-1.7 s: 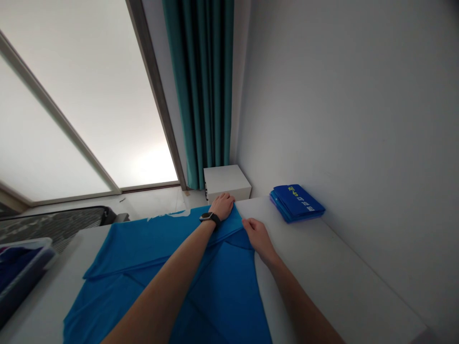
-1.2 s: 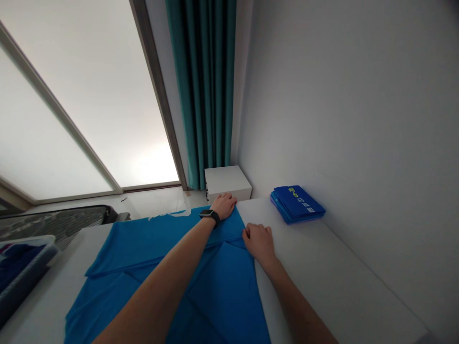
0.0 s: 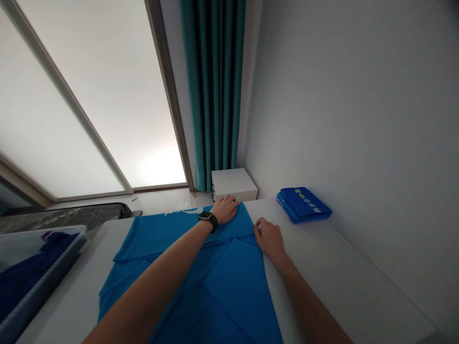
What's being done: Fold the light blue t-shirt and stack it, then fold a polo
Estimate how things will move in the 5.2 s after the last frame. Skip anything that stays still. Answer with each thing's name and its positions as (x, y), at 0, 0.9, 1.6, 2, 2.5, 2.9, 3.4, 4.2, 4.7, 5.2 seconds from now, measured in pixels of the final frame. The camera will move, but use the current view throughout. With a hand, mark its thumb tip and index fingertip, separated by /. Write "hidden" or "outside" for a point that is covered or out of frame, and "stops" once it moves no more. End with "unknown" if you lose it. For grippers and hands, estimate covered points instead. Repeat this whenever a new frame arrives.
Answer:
light blue t-shirt: (197, 282) (192, 289) (199, 275) (201, 268) (200, 262) (200, 261) (204, 264) (205, 266) (205, 268) (199, 276)
left hand: (236, 209)/(241, 205) (163, 224)/(170, 222) (127, 237)/(135, 229) (127, 230)/(133, 224) (141, 221)/(144, 218) (139, 219)/(144, 219) (136, 222)/(141, 221) (139, 221)/(142, 222) (137, 222)/(142, 217) (138, 223)/(143, 218)
right hand: (257, 226)/(257, 227) (187, 244)/(181, 237) (119, 262)/(120, 254) (139, 232)/(135, 229) (148, 213)/(146, 212) (145, 218)/(143, 217) (125, 261)/(122, 261) (127, 260)/(121, 260) (126, 259)/(119, 261) (168, 236)/(162, 228)

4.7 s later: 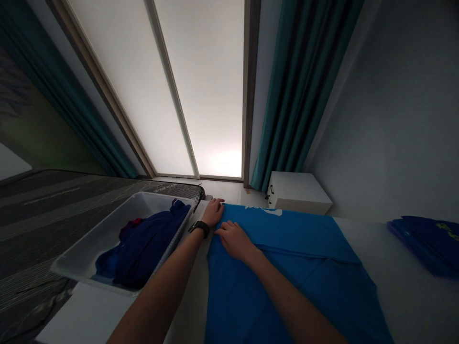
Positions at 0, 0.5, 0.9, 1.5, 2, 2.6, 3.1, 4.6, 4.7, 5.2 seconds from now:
light blue t-shirt: (287, 272) (280, 278) (279, 282) (279, 284) (281, 285) (280, 284) (279, 281) (278, 277) stops
left hand: (222, 205)/(225, 202) (223, 206)/(226, 203) (224, 206)/(225, 202) (235, 217)/(237, 205) (247, 231)/(246, 214) (241, 220)/(239, 205) (234, 216)/(231, 205) (223, 204)/(223, 203) stops
right hand: (221, 234)/(215, 234) (253, 227)/(246, 217) (306, 233)/(305, 219) (315, 230)/(315, 218) unknown

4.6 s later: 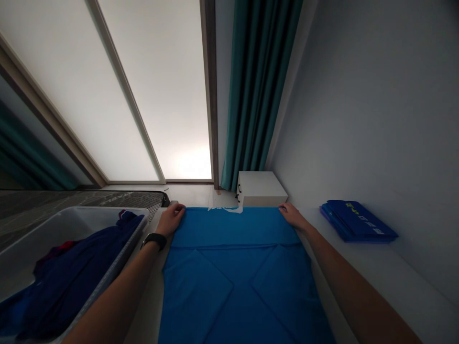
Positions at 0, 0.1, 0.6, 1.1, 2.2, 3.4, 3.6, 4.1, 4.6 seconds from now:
light blue t-shirt: (240, 273) (240, 273) (240, 272) (240, 272) (243, 294) (246, 331) (246, 329) (245, 330) (246, 337)
left hand: (184, 210)/(185, 209) (185, 211)/(186, 208) (183, 213)/(184, 211) (183, 212)/(184, 212) (170, 211)/(172, 210) (151, 303)/(150, 297) stops
right hand: (280, 209)/(277, 208) (281, 209)/(277, 208) (279, 210)/(279, 210) (280, 207)/(282, 208) (301, 207)/(299, 207) (331, 298)/(324, 285) (328, 298)/(320, 283) (328, 297)/(319, 282) (266, 286)/(258, 278)

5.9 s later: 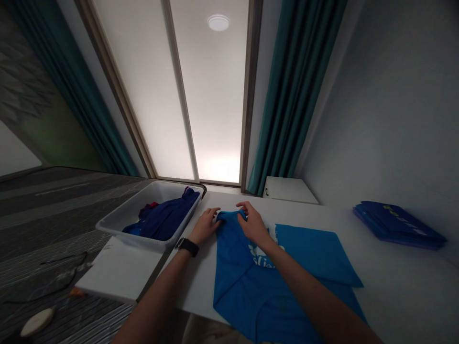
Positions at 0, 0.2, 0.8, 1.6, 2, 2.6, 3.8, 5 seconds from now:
light blue t-shirt: (280, 272) (280, 272) (281, 270) (280, 272) (280, 272) (280, 272) (274, 273) (263, 266)
left hand: (219, 221)/(221, 210) (220, 218)/(225, 214) (219, 215)/(218, 216) (220, 214)/(218, 220) (217, 219)/(218, 214) (216, 219)/(219, 217) (240, 237)/(241, 222) (332, 278)/(332, 253)
right hand: (240, 214)/(236, 206) (239, 215)/(234, 207) (219, 246)/(222, 241) (215, 256)/(212, 258) (211, 267)/(205, 251) (215, 265)/(208, 247) (285, 239)/(284, 226) (351, 256)/(343, 252)

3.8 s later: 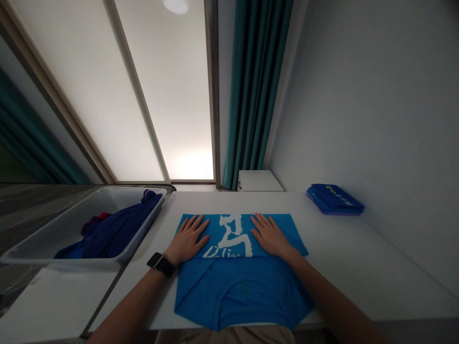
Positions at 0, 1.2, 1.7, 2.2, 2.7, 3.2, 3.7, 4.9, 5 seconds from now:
light blue t-shirt: (242, 264) (232, 260) (230, 259) (231, 257) (230, 256) (229, 258) (239, 261) (244, 257) (244, 257)
left hand: (208, 236)/(209, 220) (289, 257)/(289, 234) stops
right hand: (251, 229)/(251, 217) (304, 234)/(299, 231) (304, 245)/(301, 245) (302, 240)/(300, 236) (289, 220)/(286, 211) (289, 216)/(285, 209) (292, 215)/(287, 208) (262, 226)/(263, 212) (262, 226)/(263, 212)

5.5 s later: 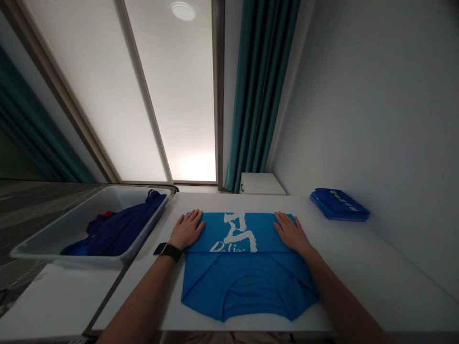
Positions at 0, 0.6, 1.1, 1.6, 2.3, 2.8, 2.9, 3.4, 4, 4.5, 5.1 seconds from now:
light blue t-shirt: (247, 260) (246, 260) (247, 259) (243, 247) (241, 221) (241, 241) (241, 242) (239, 243) (240, 244) (238, 243) (244, 245)
left hand: (203, 223)/(203, 212) (198, 220)/(201, 213) (193, 218)/(192, 217) (193, 206)/(191, 206) (189, 195)/(187, 194) (175, 252)/(177, 249) (173, 260)/(176, 256) (177, 266)/(178, 265) stops
right hand: (275, 224)/(275, 214) (278, 220)/(275, 213) (286, 220)/(285, 220) (289, 211)/(288, 211) (293, 199)/(293, 198) (310, 253)/(308, 252) (312, 259)/(308, 258) (314, 263)/(308, 259) (314, 257)/(303, 248) (292, 256)/(282, 240) (194, 277)/(188, 254)

